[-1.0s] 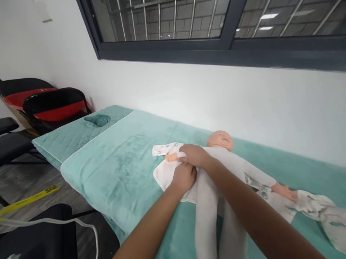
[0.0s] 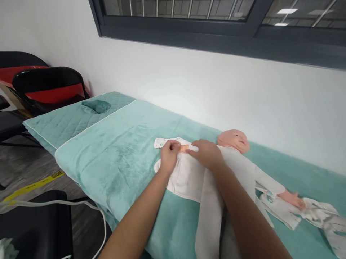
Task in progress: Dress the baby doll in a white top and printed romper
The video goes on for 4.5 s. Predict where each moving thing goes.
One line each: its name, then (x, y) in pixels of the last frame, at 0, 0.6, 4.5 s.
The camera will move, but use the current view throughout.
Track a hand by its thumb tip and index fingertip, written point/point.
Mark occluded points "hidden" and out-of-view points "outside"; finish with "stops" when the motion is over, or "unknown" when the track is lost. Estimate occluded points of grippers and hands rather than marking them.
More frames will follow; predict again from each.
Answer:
baby doll: (227, 176) (228, 176) (204, 173)
white printed long-sleeved baby top: (194, 177) (195, 174) (225, 180)
left hand: (180, 146)/(181, 146) (185, 149)/(185, 149) (239, 161)/(244, 157)
right hand: (189, 150)/(192, 150) (254, 164)/(251, 176) (225, 174)/(223, 159)

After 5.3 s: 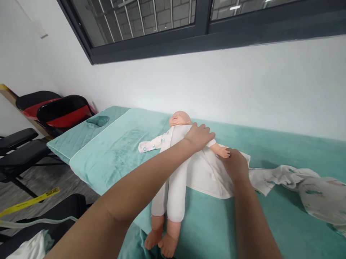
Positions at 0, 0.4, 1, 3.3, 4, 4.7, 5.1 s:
baby doll: (177, 155) (177, 154) (178, 154) (174, 164) (175, 159) stops
white printed long-sleeved baby top: (199, 164) (201, 163) (205, 160) (127, 164) stops
printed baby romper pants: (311, 191) (311, 191) (311, 191) (275, 183) (161, 174) (165, 171) (135, 161)
left hand: (202, 140)/(208, 139) (199, 140)/(207, 139) (206, 144)/(207, 136) (176, 165)/(169, 148) (153, 146)/(157, 144) (178, 181)/(180, 183) (131, 106)/(131, 109)
right hand: (222, 155)/(221, 155) (221, 153)/(223, 154) (230, 148)/(229, 141) (287, 187)/(293, 182) (198, 166)/(192, 156) (192, 158)/(188, 155) (174, 133)/(165, 130)

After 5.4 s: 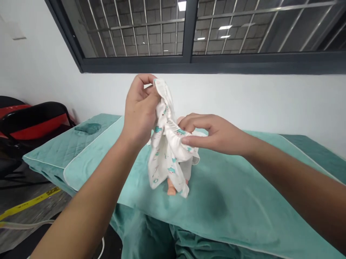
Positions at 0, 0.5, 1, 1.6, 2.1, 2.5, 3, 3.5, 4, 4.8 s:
printed baby romper pants: (170, 144) (198, 144) (185, 154) (182, 165) (175, 160) (177, 159) (178, 201) (183, 199) (179, 181) (175, 175)
left hand: (162, 84)/(159, 83) (178, 103)/(177, 109) unknown
right hand: (184, 139)/(190, 141) (205, 100)/(212, 110) (200, 114)/(197, 122) (187, 138)/(179, 142) (181, 151)/(173, 151) (182, 146)/(174, 150) (190, 189)/(189, 191) (195, 185)/(190, 183) (194, 168)/(193, 167) (187, 165)/(186, 156)

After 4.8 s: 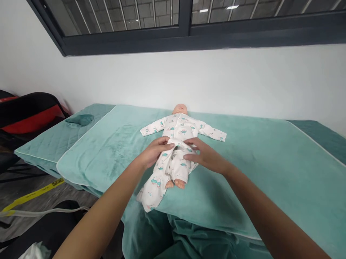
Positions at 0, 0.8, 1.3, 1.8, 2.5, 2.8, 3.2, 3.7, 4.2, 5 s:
printed baby romper pants: (169, 169) (166, 166) (164, 169) (172, 172) (167, 170) (169, 177) (168, 189) (169, 188) (167, 186) (167, 169)
left hand: (175, 145)/(173, 146) (164, 139)/(165, 143) (167, 142)/(171, 145) (167, 152)/(171, 151) (164, 155)/(165, 153) (165, 168)/(164, 164) (165, 188)/(163, 186) (168, 188)/(166, 182) (164, 186)/(164, 177) (156, 159)/(158, 155)
right hand: (182, 158)/(182, 148) (170, 154)/(166, 149) (167, 163)/(161, 156) (167, 156)/(163, 156) (164, 165)/(160, 161) (166, 166)/(168, 167) (169, 174)/(168, 172) (170, 173)/(168, 172) (173, 172)/(168, 171) (168, 170)/(169, 166)

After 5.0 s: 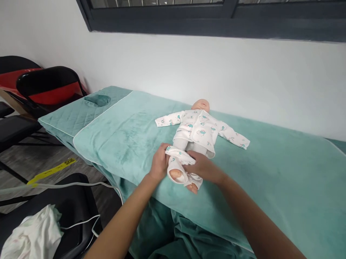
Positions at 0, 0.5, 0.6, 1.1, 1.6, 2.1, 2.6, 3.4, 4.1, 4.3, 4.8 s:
printed baby romper pants: (182, 166) (181, 162) (183, 162) (185, 163) (185, 163) (184, 163) (186, 161) (187, 158) (186, 153) (186, 153) (189, 152)
left hand: (171, 152)/(172, 149) (174, 146)/(177, 142) (172, 147)/(175, 144) (185, 143)/(186, 134) unknown
right hand: (183, 167)/(183, 163) (187, 160)/(189, 157) (192, 156)/(194, 151) (194, 144)/(197, 137) (238, 144)/(236, 146) (203, 154)/(205, 155) (203, 143)/(207, 146) (208, 141)/(209, 145) (209, 142)/(211, 133) (211, 138)/(208, 131) (209, 127)/(208, 128)

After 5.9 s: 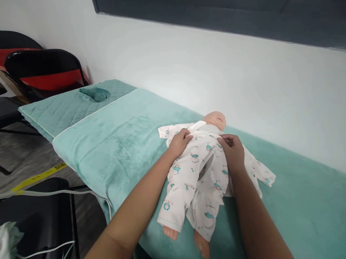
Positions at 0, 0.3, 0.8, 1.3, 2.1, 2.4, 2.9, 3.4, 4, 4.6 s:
printed baby romper pants: (197, 180) (197, 179) (197, 182) (198, 179) (198, 180) (197, 180) (195, 180) (195, 177) (196, 175) (194, 173)
left hand: (191, 137)/(189, 138) (189, 139)/(190, 139) (183, 155)/(188, 149) (186, 153)/(186, 149) (188, 150)/(188, 145) (189, 146)/(189, 139) (188, 139)/(191, 137) (187, 132)/(186, 134) (190, 131)/(190, 133) (189, 128)/(191, 126)
right hand: (218, 139)/(221, 139) (224, 149)/(226, 148) (224, 169)/(223, 164) (224, 167)/(222, 162) (221, 162)/(228, 160) (222, 162)/(225, 158) (226, 156)/(227, 157) (221, 134)/(225, 139) (210, 131)/(215, 134) (220, 135)/(219, 133)

